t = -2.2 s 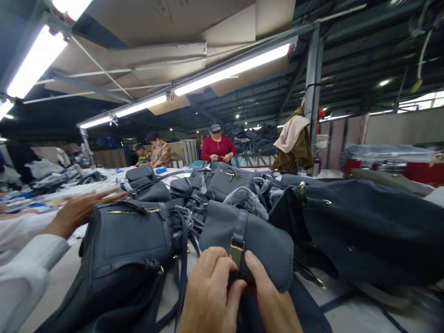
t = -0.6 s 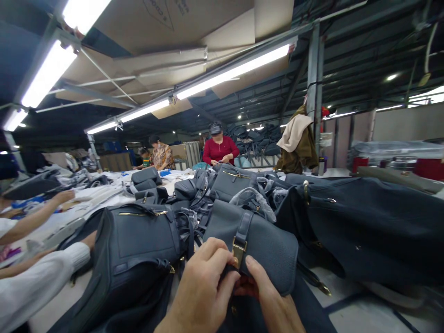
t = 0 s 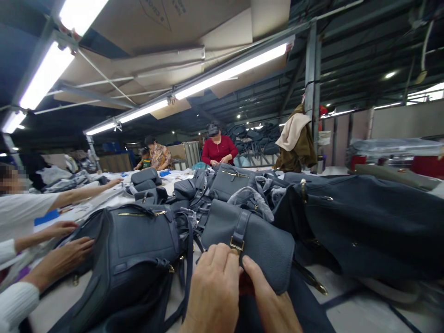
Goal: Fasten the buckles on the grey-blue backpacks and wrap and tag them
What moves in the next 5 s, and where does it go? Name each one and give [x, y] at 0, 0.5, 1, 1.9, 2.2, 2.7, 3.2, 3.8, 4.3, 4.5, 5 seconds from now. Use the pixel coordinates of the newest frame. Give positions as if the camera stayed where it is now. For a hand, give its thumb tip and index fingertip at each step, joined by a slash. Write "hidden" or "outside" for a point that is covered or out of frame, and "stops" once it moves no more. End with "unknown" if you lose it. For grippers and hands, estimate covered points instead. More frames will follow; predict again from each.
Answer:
grey-blue backpack with gold buckle: [253, 268] [253, 270] [253, 270] [257, 268] [258, 280] [260, 280] [260, 280] [260, 277] [261, 278] stops
left hand: [230, 262]/[239, 275] [229, 263]/[238, 277] [223, 253]/[230, 271] [232, 248]/[237, 260] [233, 253]/[237, 261] [228, 261]/[233, 269] [232, 250]/[242, 260] [235, 271]/[239, 272] [242, 279]/[235, 280] [243, 280]/[231, 282] [233, 252]/[233, 261]
right hand: [245, 254]/[236, 269] [245, 254]/[235, 268] [244, 253]/[232, 284] unknown

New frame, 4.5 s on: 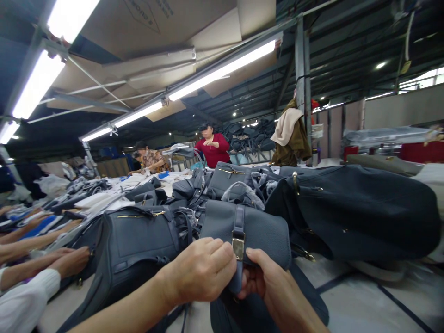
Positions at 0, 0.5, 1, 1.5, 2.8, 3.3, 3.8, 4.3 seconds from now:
grey-blue backpack with gold buckle: [253, 266] [255, 267] [255, 262] [253, 262] [253, 276] stops
left hand: [234, 268]/[226, 272] [226, 244]/[227, 252] [234, 258]/[236, 255] [234, 264]/[228, 268] [229, 280]/[220, 263] [236, 270]/[224, 263] [231, 271]/[227, 267] [236, 281]/[223, 263]
right hand: [243, 248]/[237, 272] [242, 247]/[235, 274] [247, 246]/[245, 274] [243, 250]/[238, 276] [238, 265]/[227, 298] [237, 265]/[225, 290] [234, 267]/[225, 297] [235, 265]/[226, 297]

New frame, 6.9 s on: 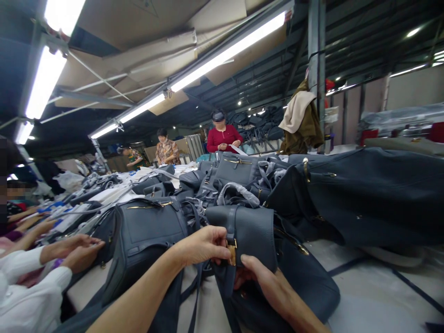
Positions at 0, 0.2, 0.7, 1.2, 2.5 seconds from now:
grey-blue backpack with gold buckle: [258, 266] [258, 267] [258, 266] [261, 267] [270, 269]
left hand: [236, 258]/[223, 250] [233, 259]/[223, 253] [224, 252]/[224, 257] [223, 252]/[225, 258] [228, 253]/[235, 256]
right hand: [240, 254]/[233, 276] [239, 255]/[233, 277] [240, 252]/[234, 271] [238, 254]/[235, 269] [279, 244]/[265, 232]

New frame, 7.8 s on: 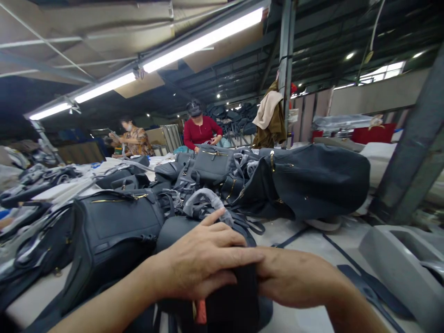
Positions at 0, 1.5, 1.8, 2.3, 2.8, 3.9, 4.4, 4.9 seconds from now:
grey-blue backpack with gold buckle: [212, 270] [209, 244] [211, 236] [211, 234] [211, 234] [215, 243] [203, 251] [196, 220]
left hand: [237, 283]/[262, 261] [254, 230]/[257, 236] [253, 220]/[254, 229] [254, 217]/[257, 230] [252, 218]/[256, 228] [263, 237]/[265, 236] unknown
right hand: [241, 287]/[238, 300] [267, 235]/[268, 227] [259, 221]/[260, 217] [261, 229]/[264, 222] [256, 212]/[262, 218] [260, 211]/[258, 205] [213, 223]/[200, 203] [197, 130]/[192, 121]

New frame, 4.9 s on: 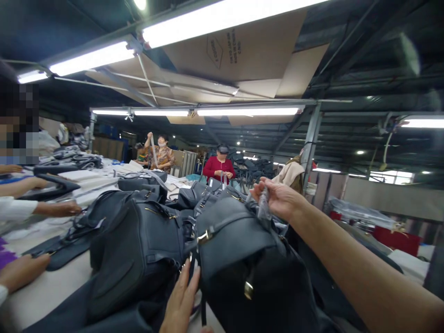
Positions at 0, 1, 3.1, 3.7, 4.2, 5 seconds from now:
grey-blue backpack with gold buckle: [243, 264] [245, 275] [245, 285] [240, 280] [239, 278] [238, 282]
right hand: [261, 185]/[262, 179] [261, 284]/[244, 266] outside [316, 321]/[322, 326] [323, 325]/[321, 327] [330, 317]/outside

